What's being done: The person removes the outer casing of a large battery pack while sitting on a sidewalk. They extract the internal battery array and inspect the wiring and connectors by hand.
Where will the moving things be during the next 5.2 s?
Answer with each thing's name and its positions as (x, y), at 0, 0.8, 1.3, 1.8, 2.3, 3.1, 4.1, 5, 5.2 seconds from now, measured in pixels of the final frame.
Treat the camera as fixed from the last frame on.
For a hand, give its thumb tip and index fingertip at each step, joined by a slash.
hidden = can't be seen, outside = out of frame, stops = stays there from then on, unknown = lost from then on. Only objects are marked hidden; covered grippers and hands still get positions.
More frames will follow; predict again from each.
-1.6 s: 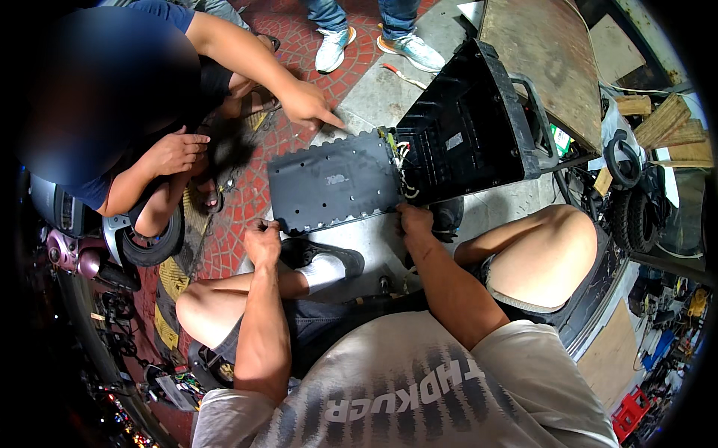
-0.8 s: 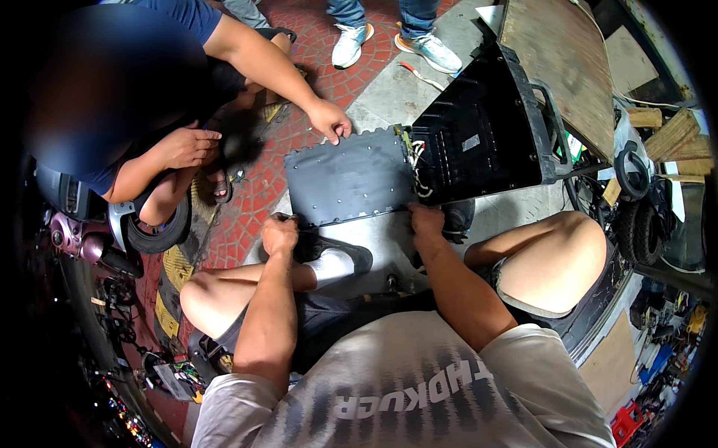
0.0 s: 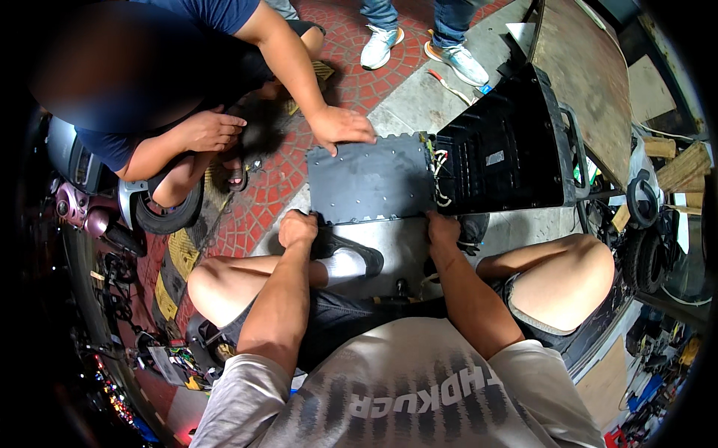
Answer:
left hand: (313, 215)/(300, 219) (363, 187)/(368, 190) (351, 157)/(358, 161) (376, 206)/(359, 183) (348, 198)/(319, 181) (440, 167)/(433, 152) (403, 171)/(403, 165) (413, 197)/(418, 178) (418, 196)/(420, 178)
right hand: (430, 209)/(430, 216) (401, 181)/(393, 188) (379, 149)/(385, 147) (374, 218)/(382, 191) (453, 180)/(466, 169) (567, 136)/(574, 138) (578, 114)/(577, 112) (586, 119)/(586, 129) (586, 121)/(587, 131)

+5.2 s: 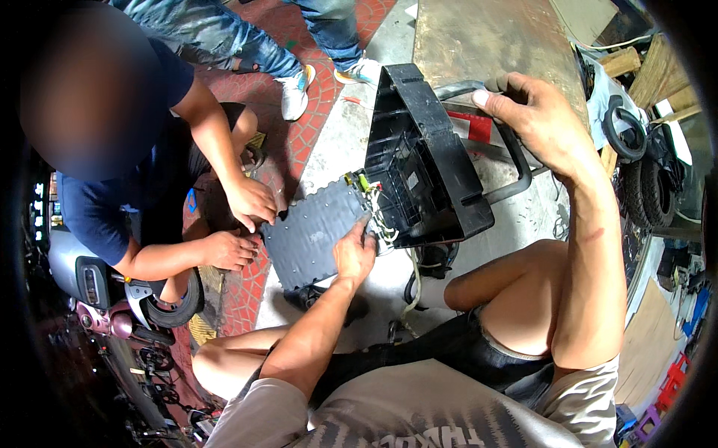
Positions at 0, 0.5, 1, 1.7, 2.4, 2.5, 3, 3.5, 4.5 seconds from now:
black casing lid with handle: (423, 165) (422, 163) (421, 177) (340, 228) (417, 176) (405, 182) (305, 227) (316, 226) (317, 243)
left hand: (369, 235)/(366, 216) (371, 236)/(368, 218) (373, 237)/(369, 217) (279, 229)/(331, 216) (311, 272)/(325, 273) (313, 274)/(324, 272) (222, 259)/(253, 236) (227, 263)/(239, 259) (279, 202)/(277, 197)
right hand: (482, 97)/(500, 101) (481, 101)/(507, 103) (474, 110)/(480, 111) (342, 197)/(351, 201) (502, 97)/(504, 112) (483, 100)/(475, 111) (328, 161)/(342, 150) (388, 193)/(402, 203) (393, 228)/(377, 242)

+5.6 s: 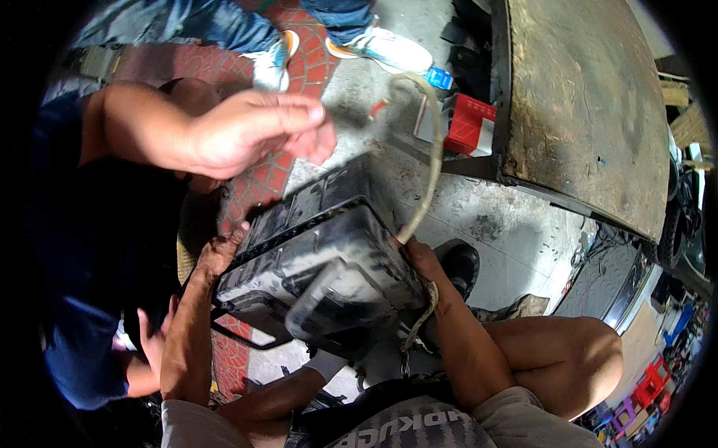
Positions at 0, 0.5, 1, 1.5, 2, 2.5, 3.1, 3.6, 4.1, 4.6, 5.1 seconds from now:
black casing lid with handle: (331, 286) (322, 313) (330, 310) (341, 325) (342, 343) (324, 373) (349, 342) (342, 321) (347, 313) (347, 310) (357, 326)
battery cell array with gray top plate: hidden (318, 289) (320, 288) (332, 307) hidden hidden (343, 319) (333, 297) (339, 288) (340, 285) (326, 311)
black ribbed casing base: (309, 202) (310, 247) (318, 254) (327, 267) (328, 284) (319, 310) (334, 286) (330, 266) (332, 259) (335, 256) (327, 269)
left hand: (246, 224)/(231, 227) (230, 250)/(218, 260) (228, 240)/(221, 254) (228, 258)/(242, 259) (237, 285)/(249, 273) (212, 317)/(226, 309) (228, 270)/(226, 277) (255, 268)/(240, 266) (273, 282)/(242, 260) (273, 280)/(242, 255) (323, 327)/(296, 315)
right hand: (400, 228)/(393, 243) (406, 195)/(399, 204) (408, 197)/(404, 209) (412, 204)/(397, 212) (404, 208)/(394, 210) (421, 221)/(399, 225) (417, 215)/(392, 217) (420, 202)/(393, 211) (417, 203)/(397, 215) (419, 200)/(404, 206) (463, 212)/(470, 203)

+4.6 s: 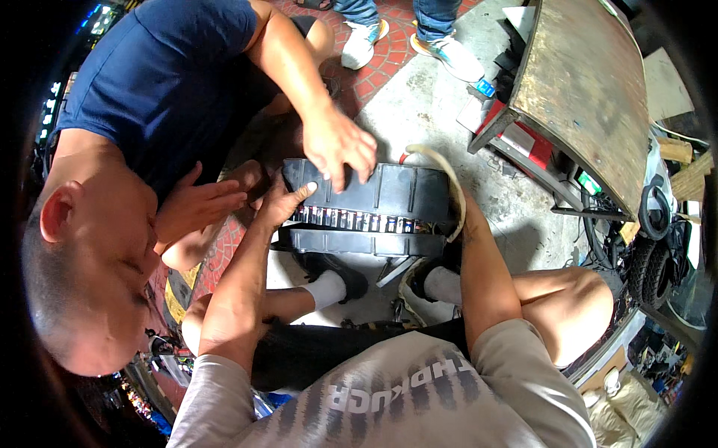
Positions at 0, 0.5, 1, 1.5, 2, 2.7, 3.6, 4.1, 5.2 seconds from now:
black casing lid with handle: (361, 243) (378, 239) (341, 239) (351, 241) (352, 244) (338, 247) stops
left hand: (315, 185)/(289, 164) (348, 230)/(329, 211) (440, 254)/(435, 224) (445, 255)/(437, 226) (438, 257)/(434, 229) (415, 247)/(406, 231) (427, 250)/(416, 227) (422, 248)/(412, 234) (422, 248)/(411, 233)
right hand: (449, 172)/(434, 178) (492, 146)/(496, 149) (441, 201)/(447, 186) (445, 208)/(455, 203) (438, 208)/(458, 217) (442, 208)/(440, 220) (452, 206)/(445, 214) stops

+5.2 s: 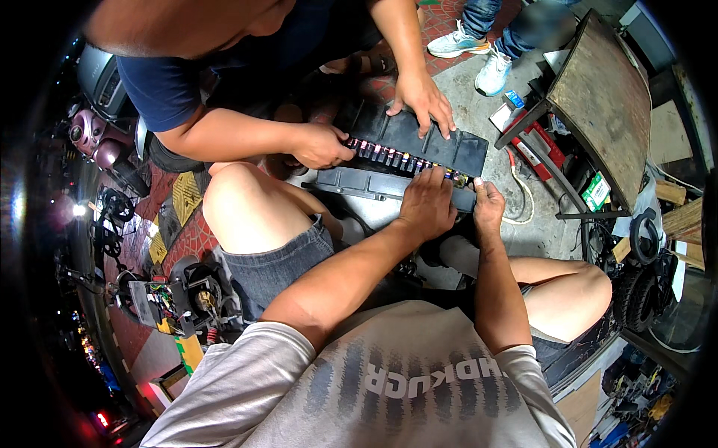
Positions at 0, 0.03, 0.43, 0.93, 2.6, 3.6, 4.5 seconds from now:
black casing lid with handle: (379, 187) (379, 187) (379, 186) (380, 187) (376, 192) (423, 200) (449, 197)
left hand: (452, 204)/(446, 188) (452, 204)/(445, 188) (451, 205)/(446, 187) (451, 205)/(445, 189) (448, 209)/(445, 191) (454, 174)/(463, 147) (416, 199)/(418, 193)

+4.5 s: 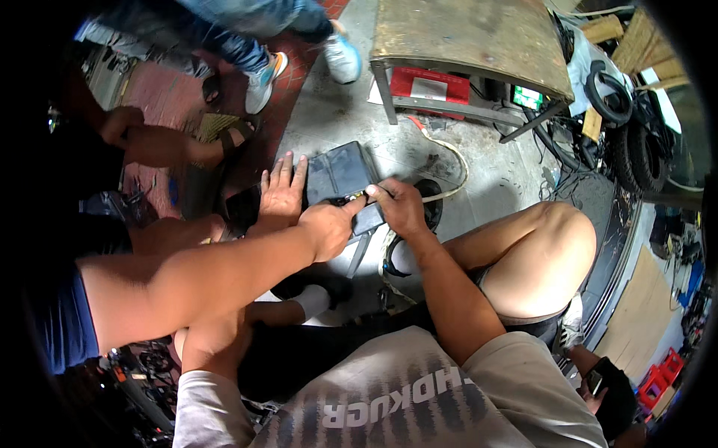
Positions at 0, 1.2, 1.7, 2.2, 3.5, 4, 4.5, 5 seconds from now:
black casing lid with handle: (366, 220) (371, 213) (340, 224) (300, 257) (308, 255) stops
left hand: (337, 243)/(339, 232) (341, 228)/(340, 218) (324, 191)/(318, 185) (354, 222)/(341, 214) (359, 219)/(349, 208) (360, 218)/(353, 210) stops
right hand: (368, 188)/(377, 196) (377, 192)/(371, 186) (375, 192)/(371, 182) (374, 191)/(375, 191) (376, 194)/(376, 193) (374, 202)/(379, 195) (370, 201)/(372, 204) (367, 198)/(370, 202)

